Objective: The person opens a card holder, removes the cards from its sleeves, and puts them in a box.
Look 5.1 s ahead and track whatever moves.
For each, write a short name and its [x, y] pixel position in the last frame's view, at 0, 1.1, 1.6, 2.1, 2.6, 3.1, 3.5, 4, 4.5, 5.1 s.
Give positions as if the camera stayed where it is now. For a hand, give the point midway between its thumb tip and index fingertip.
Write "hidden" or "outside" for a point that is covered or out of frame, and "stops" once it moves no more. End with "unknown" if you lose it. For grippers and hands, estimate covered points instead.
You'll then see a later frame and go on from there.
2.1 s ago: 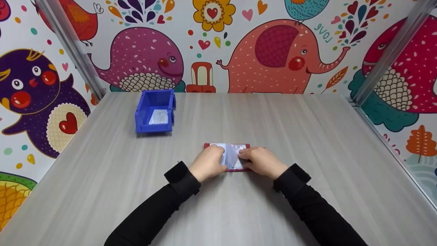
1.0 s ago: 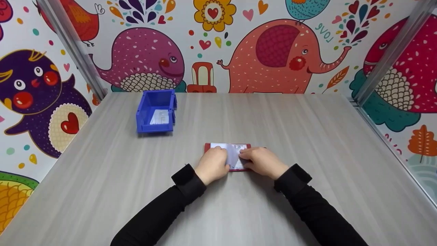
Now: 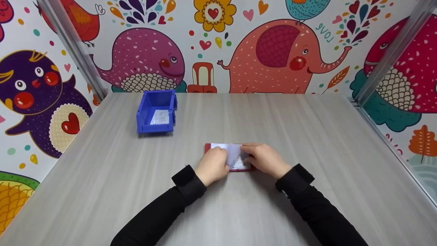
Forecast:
left hand: [224, 167] [216, 158] [213, 159] [212, 160] [212, 160] [212, 160] [211, 161] [212, 160] [222, 150] [230, 155]
right hand: [243, 156] [244, 156] [245, 161] [248, 166] stops

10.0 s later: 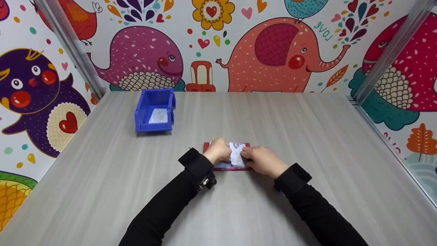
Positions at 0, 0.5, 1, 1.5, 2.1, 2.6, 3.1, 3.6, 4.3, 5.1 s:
white printed card: [237, 154] [237, 154] [237, 154] [237, 154] [237, 154] [235, 153] [232, 153] [227, 153] [222, 152] [206, 144]
left hand: [227, 157] [225, 157] [226, 155] [227, 156] [226, 155] [225, 154] [221, 154] [217, 154] [214, 154] [199, 145]

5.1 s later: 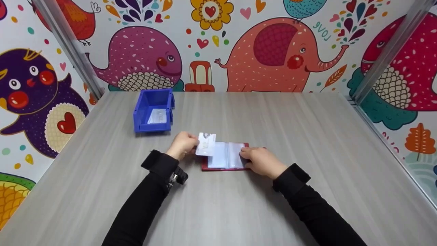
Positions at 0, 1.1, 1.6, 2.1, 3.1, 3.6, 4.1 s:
white printed card: [206, 144] [174, 129] [163, 122] [156, 116] [155, 108] [159, 116] [159, 116]
left hand: [198, 145] [166, 132] [156, 126] [147, 120] [144, 111] [147, 111] [149, 112]

